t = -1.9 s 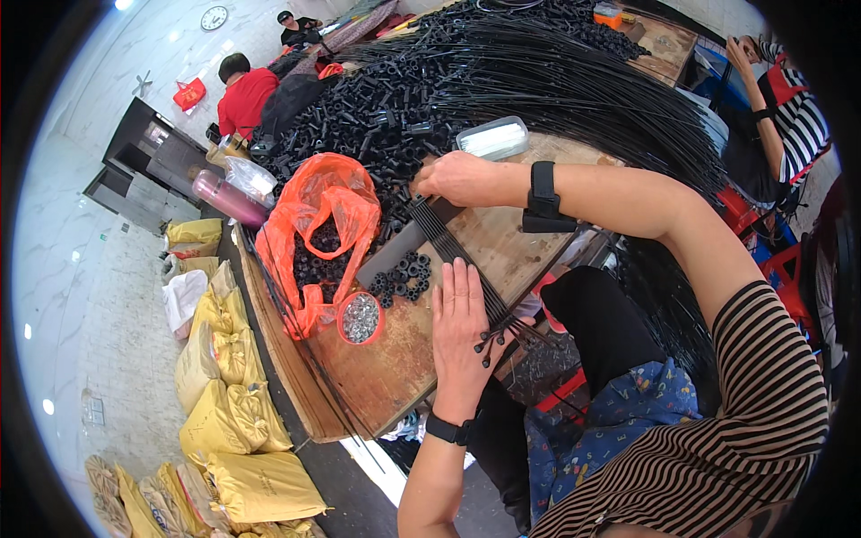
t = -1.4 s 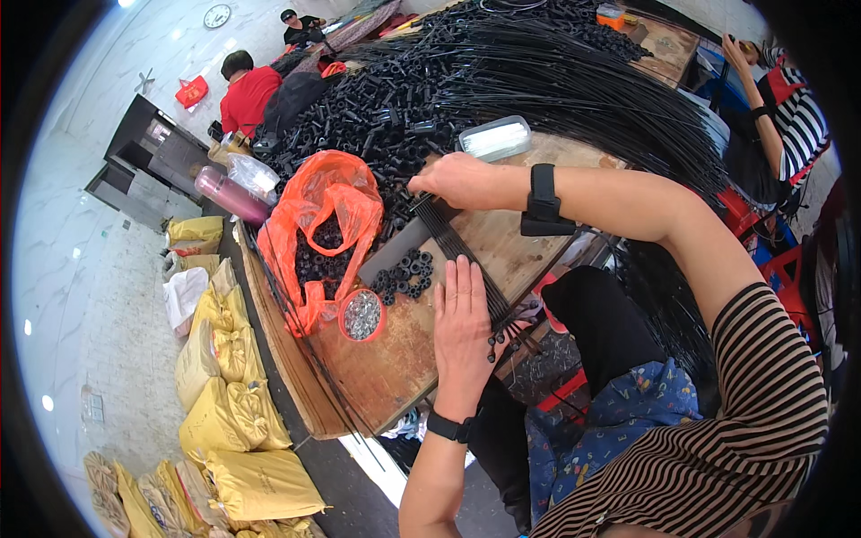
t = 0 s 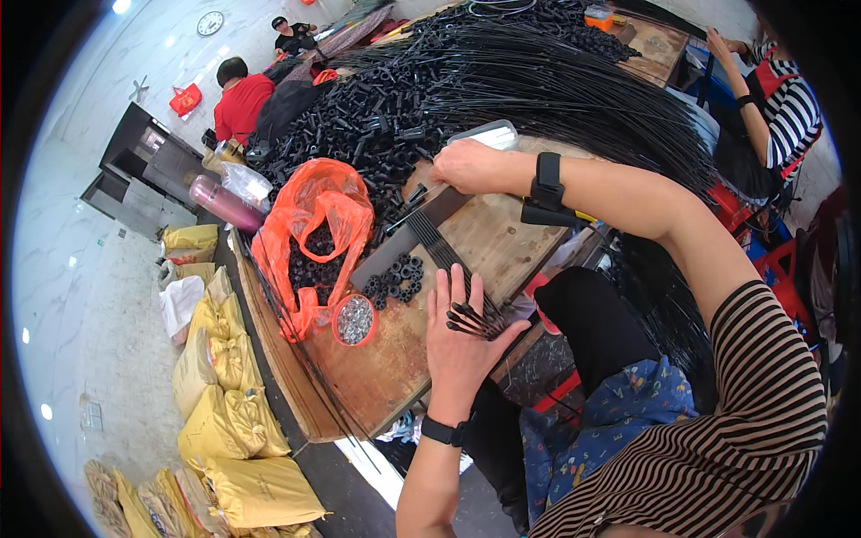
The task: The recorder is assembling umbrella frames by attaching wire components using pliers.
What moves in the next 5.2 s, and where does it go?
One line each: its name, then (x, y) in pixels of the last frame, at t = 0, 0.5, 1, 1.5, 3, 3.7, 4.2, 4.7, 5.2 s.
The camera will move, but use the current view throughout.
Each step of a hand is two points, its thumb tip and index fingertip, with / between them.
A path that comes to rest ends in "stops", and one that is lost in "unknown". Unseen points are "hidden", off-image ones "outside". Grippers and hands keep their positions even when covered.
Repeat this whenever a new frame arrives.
bundle of black umbrella ribs: (455, 269) (458, 273) (457, 270) (454, 269) (457, 270) (465, 287) (458, 292) (474, 309) (476, 309)
left hand: (518, 324)/(475, 276) (520, 323)/(476, 277) (520, 325)/(478, 275) (518, 325)/(475, 276) (517, 319)/(475, 270) (505, 308)/(503, 285) (485, 295)/(484, 275) (445, 261)/(435, 236) (444, 263)/(439, 237)
right hand: (452, 182)/(449, 182) (451, 183)/(450, 182) (451, 187)/(441, 189) (446, 190)/(431, 192) (491, 143)/(486, 140) (492, 140)/(482, 134) (528, 238)/(519, 231) (514, 236)/(506, 229) (512, 229)/(503, 220)

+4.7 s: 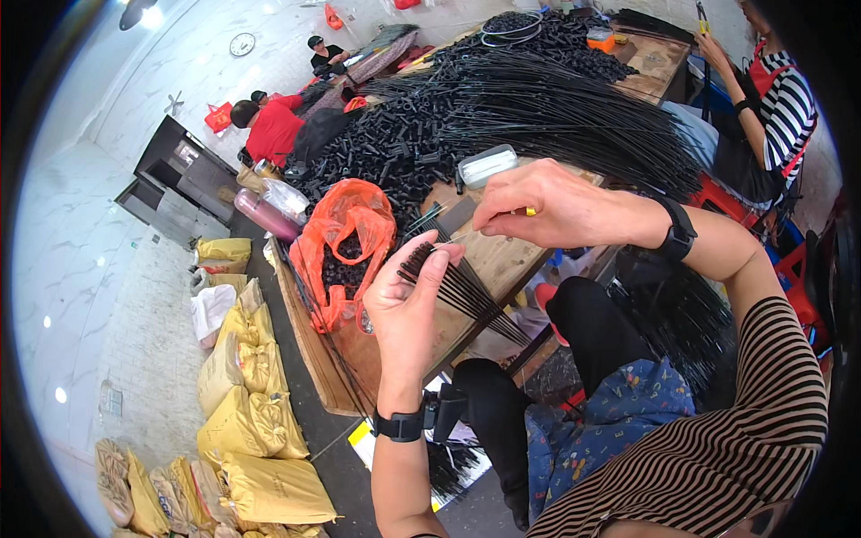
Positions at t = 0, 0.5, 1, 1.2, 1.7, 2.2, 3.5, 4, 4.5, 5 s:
bundle of black umbrella ribs: (464, 292) (464, 290) (465, 290) (467, 289) (472, 288) (466, 291) (399, 366) (534, 418) (494, 391) (524, 382)
thin metal wire: hidden hidden (449, 223) (445, 228) (428, 243) (424, 262) hidden hidden (504, 338) (537, 320)
thin metal wire: hidden hidden hidden hidden hidden hidden hidden hidden (505, 348) (534, 328)
left hand: (440, 253)/(435, 236) (438, 253)/(436, 235) (439, 253)/(435, 228) (450, 253)/(446, 230) (463, 256)/(466, 242) (494, 304)/(500, 295) (304, 335)/(320, 324) (535, 432)/(518, 449) (497, 399)/(502, 419) (521, 387)/(529, 396)
right hand: (494, 233)/(487, 229) (491, 227)/(483, 221) (498, 208)/(472, 204) (496, 211)/(468, 206) (469, 231)/(446, 223) (465, 223)/(451, 213) (518, 400)/(525, 400) (565, 421)/(570, 410) (561, 440)/(558, 434) (517, 348)/(512, 370)

